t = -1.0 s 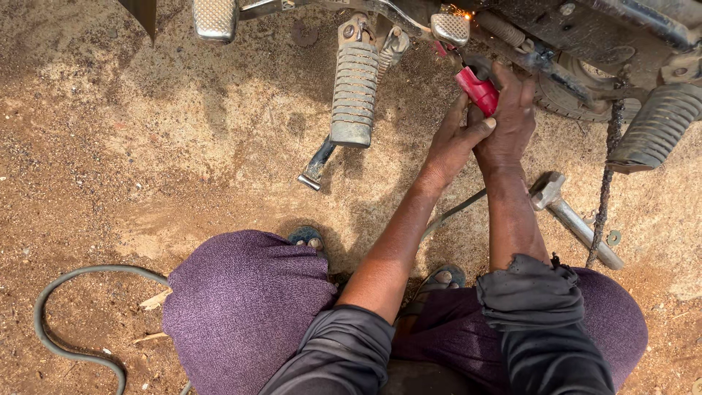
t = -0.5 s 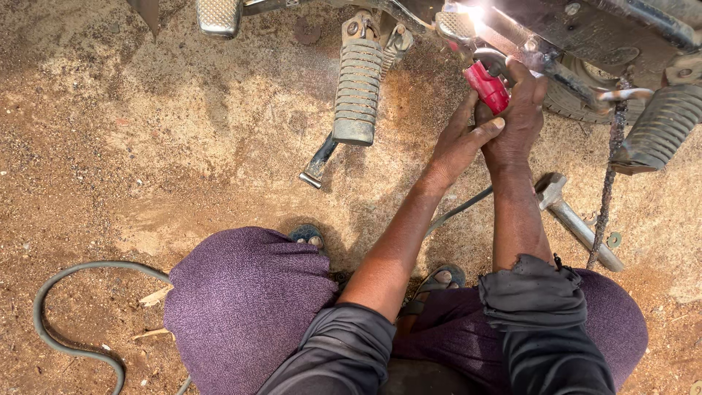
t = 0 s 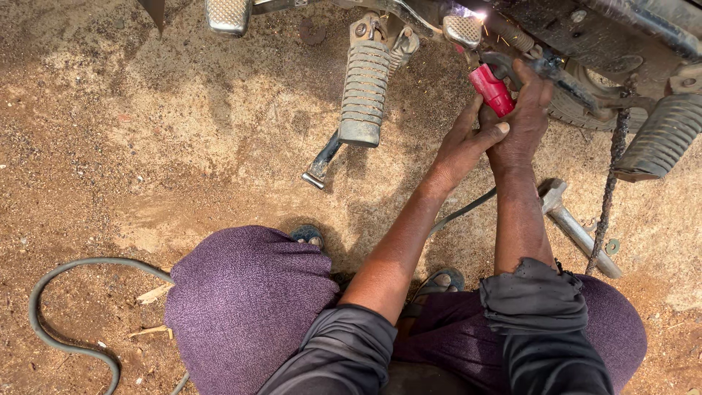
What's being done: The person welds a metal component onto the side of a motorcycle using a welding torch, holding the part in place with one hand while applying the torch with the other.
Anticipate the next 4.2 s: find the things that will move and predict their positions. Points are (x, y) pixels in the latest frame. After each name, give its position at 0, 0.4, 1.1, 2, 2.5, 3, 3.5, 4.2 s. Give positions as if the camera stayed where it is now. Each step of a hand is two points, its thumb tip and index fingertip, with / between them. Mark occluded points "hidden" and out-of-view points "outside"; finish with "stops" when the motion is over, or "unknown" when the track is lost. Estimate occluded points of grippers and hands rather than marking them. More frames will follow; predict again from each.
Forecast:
left hand: (507, 122)/(479, 90) (508, 122)/(479, 91) (511, 125)/(482, 94) (513, 129)/(489, 90) (513, 130)/(485, 92) (514, 129)/(485, 90) (516, 128)/(484, 91) (520, 128)/(488, 91)
right hand: (490, 100)/(520, 64) (488, 96)/(517, 63) (493, 94)/(521, 60) (484, 90)/(528, 59) (488, 90)/(528, 61) (489, 91)/(528, 60) stops

